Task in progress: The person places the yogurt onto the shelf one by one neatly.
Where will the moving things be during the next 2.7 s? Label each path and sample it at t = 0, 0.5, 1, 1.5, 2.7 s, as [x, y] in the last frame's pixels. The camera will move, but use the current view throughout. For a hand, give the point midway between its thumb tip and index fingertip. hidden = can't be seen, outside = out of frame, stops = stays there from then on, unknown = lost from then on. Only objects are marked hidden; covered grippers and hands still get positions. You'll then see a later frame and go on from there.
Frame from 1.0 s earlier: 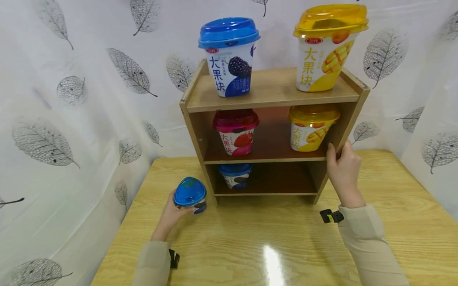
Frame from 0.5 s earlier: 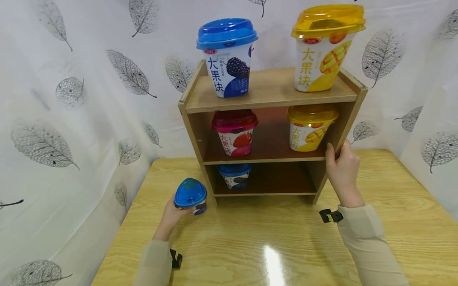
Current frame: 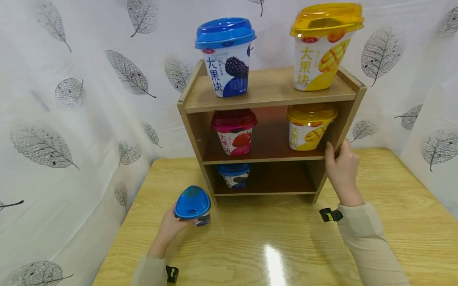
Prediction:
blue-lidded blackberry yogurt cup: [194, 206] [223, 214] [266, 196] [289, 180] [294, 175]
left hand: [192, 209] [222, 217] [262, 200] [283, 180] [287, 173]

